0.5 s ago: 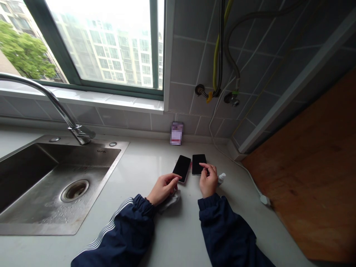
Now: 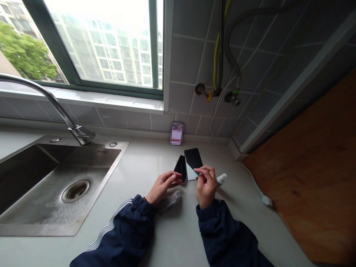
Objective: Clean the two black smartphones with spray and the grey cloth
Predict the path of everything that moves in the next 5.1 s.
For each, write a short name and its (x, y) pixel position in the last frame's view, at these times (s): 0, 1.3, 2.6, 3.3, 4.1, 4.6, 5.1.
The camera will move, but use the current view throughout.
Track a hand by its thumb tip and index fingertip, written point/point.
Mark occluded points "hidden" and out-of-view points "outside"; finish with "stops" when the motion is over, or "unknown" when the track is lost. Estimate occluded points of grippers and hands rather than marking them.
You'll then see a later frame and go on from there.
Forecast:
black smartphone: (194, 164) (169, 174) (172, 177) (172, 177) (170, 175) (172, 176) (173, 177)
small spray bottle with blue label: (220, 180) (220, 180) (220, 181) (209, 181) (190, 181) (188, 182) (185, 184)
left hand: (176, 174)/(181, 177) (160, 165)/(180, 172) (169, 171)/(184, 177) (168, 170)/(184, 176) (163, 166)/(182, 174) stops
right hand: (202, 174)/(194, 171) (188, 173)/(185, 170) (215, 181)/(221, 175) (214, 179)/(213, 173) (191, 176)/(189, 162) (183, 182)/(186, 166) (182, 186)/(180, 172)

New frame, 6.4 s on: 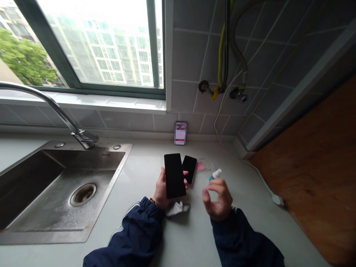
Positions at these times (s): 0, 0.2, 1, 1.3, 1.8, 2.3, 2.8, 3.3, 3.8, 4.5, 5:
black smartphone: (175, 176) (174, 175) (180, 179) (180, 179) (178, 178) (180, 179) (178, 179) (182, 186) (170, 173) (177, 176) (184, 190)
grey cloth: (178, 209) (177, 210) (186, 189) (189, 186) (190, 189) (182, 190) (180, 173) (187, 167) (172, 184) (177, 183) (187, 177)
left hand: (164, 167)/(186, 172) (163, 167)/(187, 173) (171, 170)/(190, 175) (172, 170)/(189, 174) (171, 169)/(190, 176) (173, 170)/(188, 174) (170, 169)/(184, 169) (179, 175)/(187, 172) (163, 167)/(180, 166) (166, 167)/(185, 167) (178, 175)/(189, 172)
right hand: (203, 189)/(206, 187) (175, 221)/(175, 204) (194, 183)/(191, 181) (197, 180)/(195, 181) (199, 185)/(199, 189) (187, 180)/(189, 181) (177, 191)/(177, 172) (179, 188)/(187, 166) (169, 207)/(164, 191) (166, 207)/(171, 178) (182, 186)/(187, 166)

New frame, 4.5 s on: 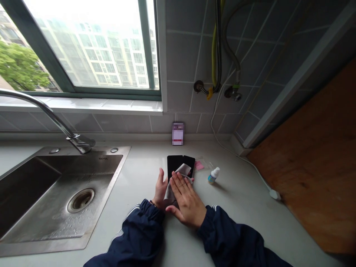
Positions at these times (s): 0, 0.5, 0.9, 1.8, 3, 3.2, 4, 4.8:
black smartphone: (176, 177) (184, 190) (176, 179) (181, 191) (178, 180) (180, 183) (179, 183) (180, 186)
grey cloth: (176, 183) (186, 177) (175, 187) (184, 176) (173, 188) (178, 181) (175, 188) (176, 186)
left hand: (165, 168)/(184, 167) (178, 175)/(188, 171) (163, 167)/(185, 170) (174, 172)/(193, 178) (166, 168)/(188, 173) (167, 169)/(187, 171) stops
right hand: (166, 208)/(170, 179) (181, 186)/(186, 166) (169, 213)/(166, 189) (182, 187)/(179, 170) (170, 214)/(164, 192) (174, 201)/(170, 181) (171, 209)/(167, 187) (175, 199)/(171, 182)

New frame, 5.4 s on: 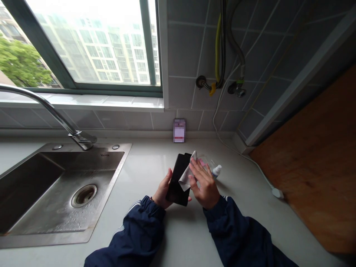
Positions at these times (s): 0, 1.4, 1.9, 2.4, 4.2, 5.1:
black smartphone: (180, 179) (182, 181) (184, 187) (185, 189) hidden (174, 174)
grey cloth: (189, 173) (184, 174) (186, 171) (184, 175) (186, 171) (173, 183)
left hand: (172, 169)/(188, 169) (171, 169)/(184, 163) (179, 175)/(187, 167) (182, 180)/(191, 172) unknown
right hand: (191, 177)/(188, 163) (184, 181)/(188, 162) (179, 189)/(184, 166) (184, 183)/(184, 165) (184, 183)/(185, 164) (173, 210)/(166, 196)

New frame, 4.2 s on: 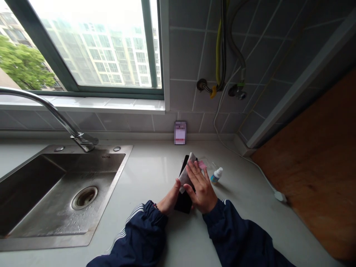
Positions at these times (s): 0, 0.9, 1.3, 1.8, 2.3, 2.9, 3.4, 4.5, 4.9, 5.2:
black smartphone: hidden (175, 177) (173, 176) (179, 179) (185, 192) (177, 176) (174, 175) (181, 179) (181, 181) (183, 189)
grey cloth: (187, 173) (174, 185) (178, 182) (183, 178) (187, 177) (174, 183) (179, 182) (175, 182) (178, 187) (185, 177)
right hand: (184, 185)/(186, 166) (174, 212)/(167, 199) (178, 201)/(171, 192) (181, 192)/(181, 170) (183, 189)/(183, 168) (175, 213)/(167, 195) (179, 209)/(173, 193) (173, 215)/(168, 192) (176, 201)/(171, 186) (183, 186)/(182, 168)

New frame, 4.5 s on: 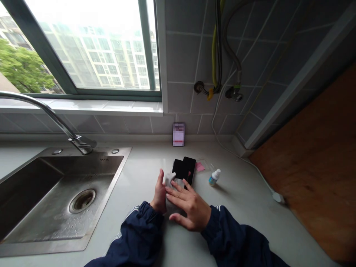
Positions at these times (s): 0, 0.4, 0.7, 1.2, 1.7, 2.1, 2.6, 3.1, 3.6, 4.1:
black smartphone: (179, 181) (179, 183) (181, 192) (182, 192) (180, 188) (176, 182) (175, 181) (180, 188) (181, 189) (175, 180)
grey cloth: (172, 185) (175, 189) (183, 179) (184, 178) (175, 189) (172, 191) (171, 192) (178, 184) (184, 178) (179, 180)
left hand: (165, 169)/(183, 170) (167, 170)/(185, 170) (173, 173)/(187, 171) (177, 177)/(192, 183) (168, 171)/(184, 174) (160, 169)/(182, 169) (157, 168)/(179, 166) (168, 172)/(186, 171) (171, 173)/(186, 169) (163, 169)/(177, 164)
right hand: (170, 218)/(165, 195) (174, 204)/(168, 188) (181, 188)/(180, 170) (182, 187)/(183, 168) (171, 211)/(167, 187) (168, 224)/(163, 198) (170, 223)/(163, 204) (177, 196)/(174, 179) (184, 185)/(185, 166) (176, 198)/(174, 178)

